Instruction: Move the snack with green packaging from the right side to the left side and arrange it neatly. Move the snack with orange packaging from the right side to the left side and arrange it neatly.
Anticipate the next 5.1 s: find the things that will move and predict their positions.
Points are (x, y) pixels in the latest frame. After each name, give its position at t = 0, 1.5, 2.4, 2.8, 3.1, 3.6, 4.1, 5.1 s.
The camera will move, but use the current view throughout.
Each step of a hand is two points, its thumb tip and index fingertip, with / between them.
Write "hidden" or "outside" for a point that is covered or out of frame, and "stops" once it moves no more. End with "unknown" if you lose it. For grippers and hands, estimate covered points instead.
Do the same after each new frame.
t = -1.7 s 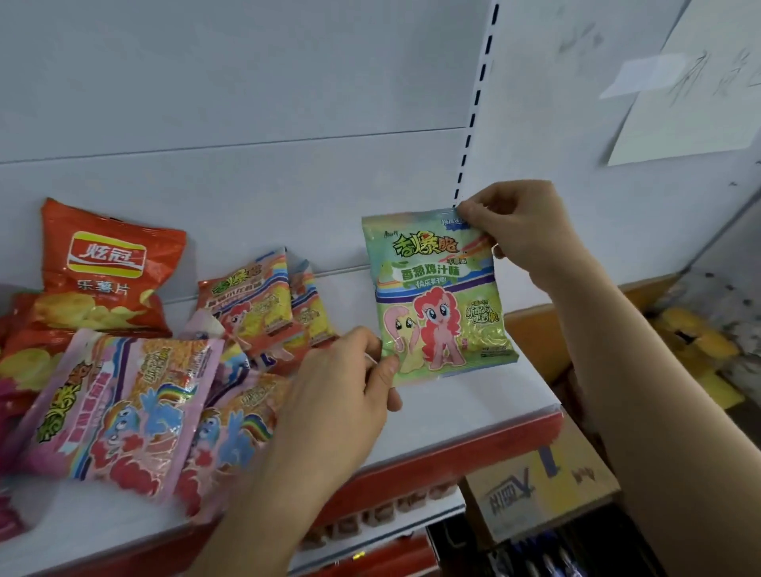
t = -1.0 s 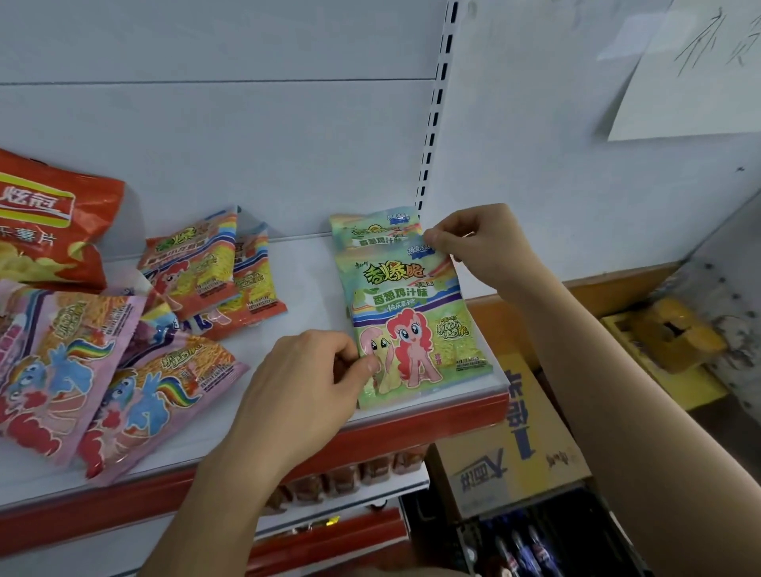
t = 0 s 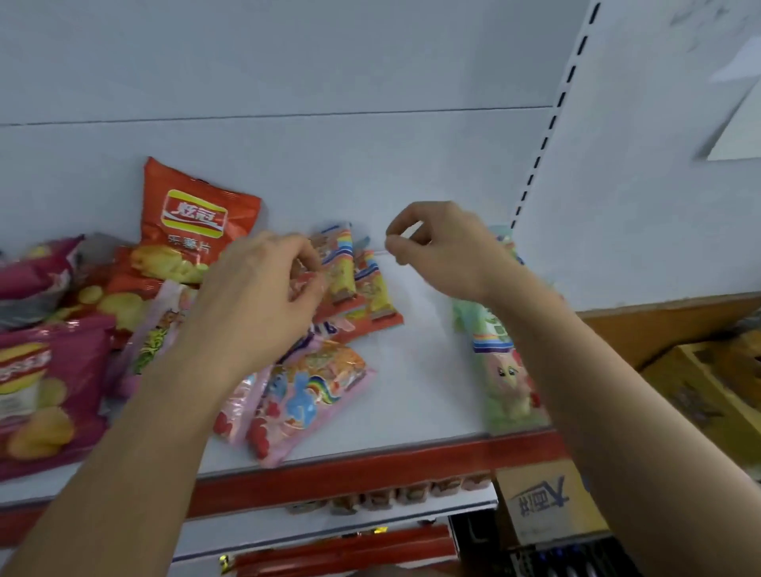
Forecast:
orange pony snack packet: (331, 268) (365, 192) (405, 233) (389, 268) (389, 280) (358, 283) stops
orange pony snack packet: (366, 303) (366, 303) (366, 303) (366, 303) (366, 303) (301, 299) (299, 232) (386, 324)
left hand: (323, 279)/(317, 270) (332, 264)/(331, 234) (385, 272)/(377, 276) (366, 294)/(344, 307) (369, 301)/(336, 308) (287, 304)/(280, 284) (245, 276)/(250, 246) (353, 367)/(314, 363)
right hand: (387, 237)/(389, 240) (416, 123)/(411, 137) (430, 175)/(431, 178) (411, 235)/(420, 230) (406, 238)/(427, 223) (295, 249)/(318, 239) (339, 180)/(367, 149) (419, 241)/(433, 251)

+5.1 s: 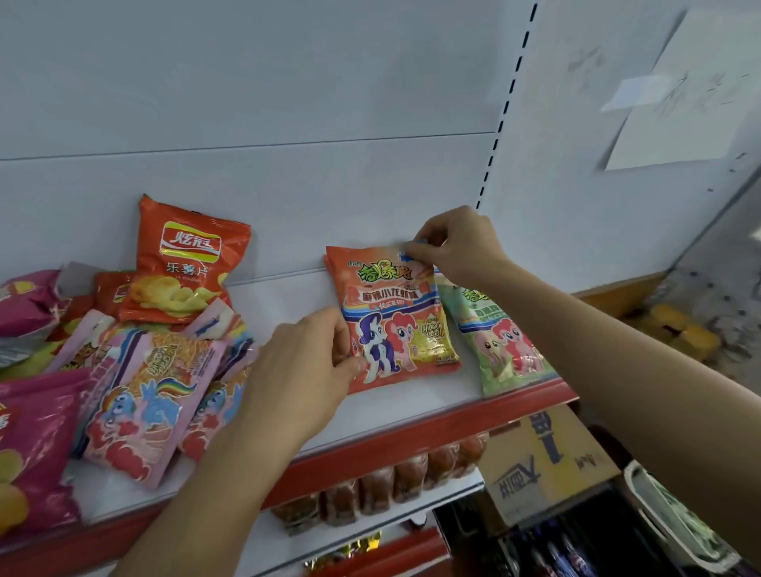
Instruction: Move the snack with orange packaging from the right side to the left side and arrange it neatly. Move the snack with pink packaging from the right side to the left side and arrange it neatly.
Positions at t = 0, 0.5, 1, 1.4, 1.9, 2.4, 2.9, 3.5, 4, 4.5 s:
orange pony snack packet: (392, 315) (416, 350) (420, 356) (404, 350) stops
pink pony snack packet: (220, 399) (220, 399) (220, 399) (218, 393) (217, 386) (242, 278) (284, 268) (274, 291) (284, 302) (226, 313)
left hand: (368, 356)/(337, 354) (386, 385)/(358, 391) (395, 390)/(368, 396) (309, 354)/(292, 352) (188, 366)/(188, 358) (235, 329)/(250, 321) (263, 323)/(260, 316) (251, 331)/(242, 347) (256, 330)/(237, 330) (102, 325)/(100, 328)
right hand: (405, 245)/(416, 253) (409, 277)/(421, 282) (413, 286)/(426, 289) (382, 265)/(392, 268) (233, 337)/(259, 340) (306, 260)/(307, 258) (345, 206)/(343, 210) (315, 232)/(316, 243) (316, 256)/(331, 252) (175, 320)/(196, 324)

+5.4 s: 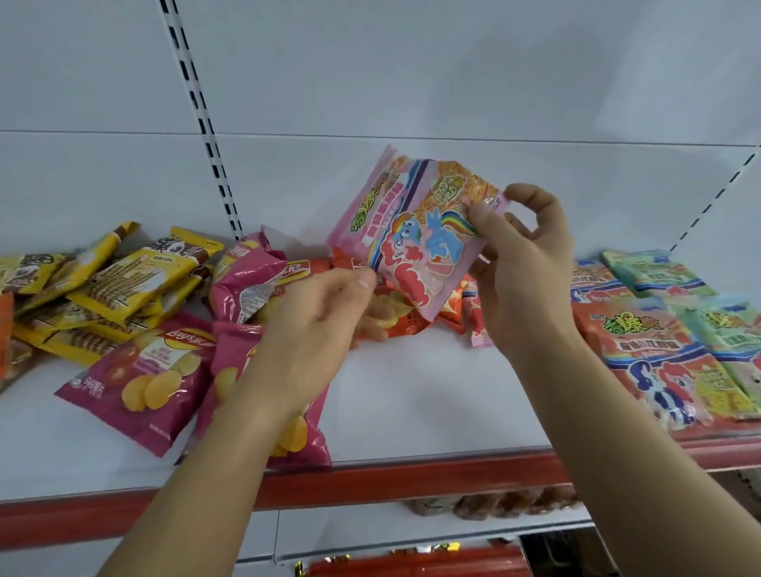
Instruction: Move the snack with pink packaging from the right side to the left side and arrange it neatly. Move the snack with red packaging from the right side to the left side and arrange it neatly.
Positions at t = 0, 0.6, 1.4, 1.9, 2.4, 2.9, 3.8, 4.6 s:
pink pony snack packet: (416, 232) (485, 274) (533, 296) (546, 356) (543, 371) stops
red potato chip bag: (398, 307) (398, 307) (398, 307) (398, 307) (398, 307) (420, 266) (363, 272) (272, 208)
red potato chip bag: (357, 273) (357, 273) (357, 273) (357, 273) (357, 273) (357, 273) (357, 273) (388, 290)
left hand: (373, 273)/(387, 293) (449, 316)/(447, 264) (492, 320)/(479, 348) (514, 386)/(496, 394) (525, 388)/(494, 394) (365, 305)/(362, 294) (311, 274)/(321, 279) (224, 226)/(238, 242)
right hand: (470, 212)/(499, 198) (523, 215)/(515, 229) (557, 225)/(556, 233) (551, 279)/(545, 278) (547, 287)/(546, 281) (405, 309)/(416, 232) (425, 244)/(428, 255) (370, 307)/(388, 269)

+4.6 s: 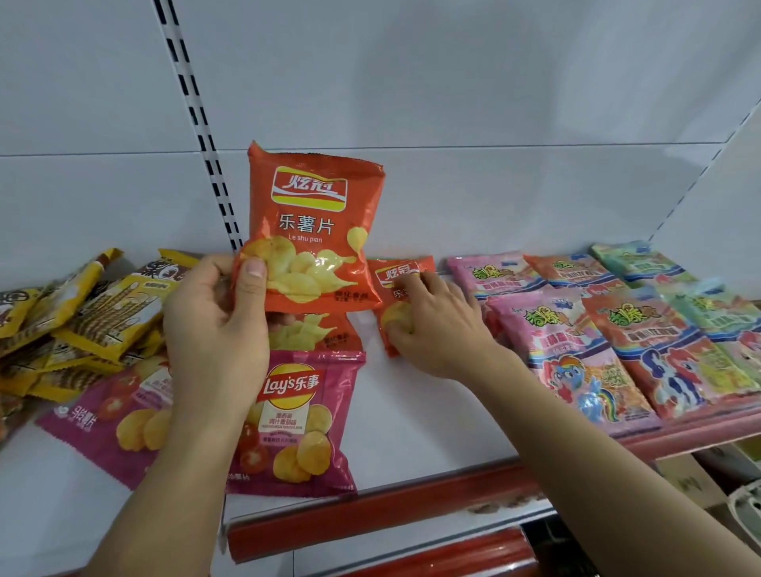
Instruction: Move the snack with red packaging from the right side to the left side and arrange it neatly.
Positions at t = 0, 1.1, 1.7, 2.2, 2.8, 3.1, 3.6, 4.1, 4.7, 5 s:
red potato chip bag: (309, 232) (350, 251) (443, 290) (457, 345) (409, 323) stops
red potato chip bag: (402, 300) (403, 283) stops
red potato chip bag: (312, 333) (312, 333) (312, 333) (312, 333) (312, 333) (305, 308) (325, 276) (402, 309) (471, 354) (478, 377)
left hand: (251, 252)/(268, 269) (292, 273)/(303, 281) (408, 327)/(398, 315) (435, 379)/(413, 380) (386, 355)/(373, 360) (321, 390)/(313, 371) (300, 303)/(303, 321) (341, 334)/(342, 326) (427, 395)/(416, 416) (448, 428)/(430, 450)
right hand: (388, 319)/(400, 278) (408, 189)/(397, 212) (471, 223)/(477, 229) (466, 270)/(459, 272) (402, 271)/(398, 267) (314, 294)/(327, 278) (378, 262)/(408, 230) (467, 250)/(476, 258) (484, 274)/(489, 273) (478, 293)/(482, 289)

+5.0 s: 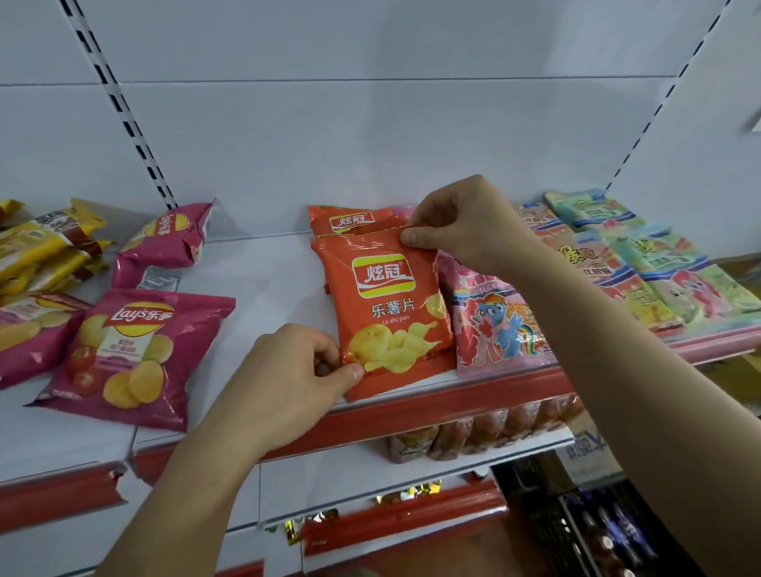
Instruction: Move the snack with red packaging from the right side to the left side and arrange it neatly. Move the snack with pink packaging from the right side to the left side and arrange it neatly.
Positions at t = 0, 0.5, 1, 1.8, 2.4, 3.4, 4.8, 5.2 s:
pink Lay's chip bag: (164, 245) (164, 245) (164, 245) (155, 183) (149, 166) (251, 235) (219, 224) (219, 224)
pink Lay's chip bag: (131, 355) (131, 355) (131, 355) (131, 355) (131, 355) (131, 355) (126, 236) (155, 215)
left hand: (364, 362)/(344, 383) (357, 369)/(338, 374) (196, 287)/(198, 279) (12, 175)/(67, 187) (62, 170)/(76, 163) (204, 267)/(192, 276) (74, 263)/(94, 270) (93, 248)/(98, 255)
right hand: (401, 232)/(408, 229) (412, 248)/(414, 239) (300, 221)/(300, 217) (185, 192)/(206, 166) (303, 105)/(284, 117) (288, 187)/(276, 190) (212, 184)/(219, 205) (232, 155)/(252, 177)

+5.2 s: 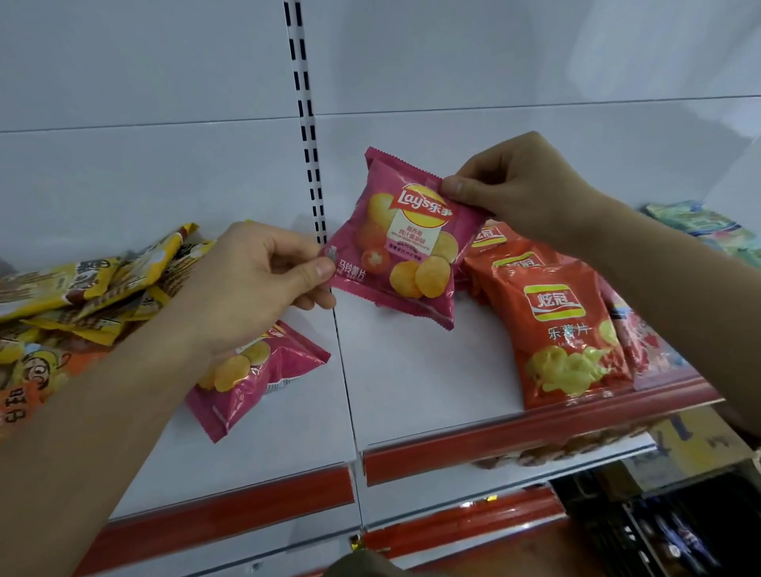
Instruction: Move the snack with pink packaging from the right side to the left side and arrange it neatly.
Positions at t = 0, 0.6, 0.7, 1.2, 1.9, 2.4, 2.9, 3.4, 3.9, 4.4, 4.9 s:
pink Lay's chip bag: (404, 238) (432, 293) (433, 293) (436, 297) (425, 289) stops
pink Lay's chip bag: (247, 372) (247, 372) (247, 372) (247, 372) (215, 385) (218, 377) (275, 351) (443, 325) (465, 348) (462, 364) (459, 366)
left hand: (328, 267)/(336, 273) (400, 348)/(381, 353) (403, 347)/(384, 352) (414, 347)/(389, 337) (238, 391)/(224, 373) (171, 329)/(179, 299) (216, 329)/(206, 346) (374, 378)/(373, 396) (403, 402)/(403, 401) (395, 412)/(403, 417) (289, 371)/(307, 357)
right hand: (444, 181)/(446, 200) (422, 236)/(429, 240) (425, 236)/(429, 240) (429, 238)/(432, 237) (302, 314)/(315, 350) (332, 304)/(312, 323) (380, 277)/(371, 286) (445, 244)/(450, 250) (450, 275)/(454, 278) (442, 291)/(442, 286) (406, 282)/(398, 275)

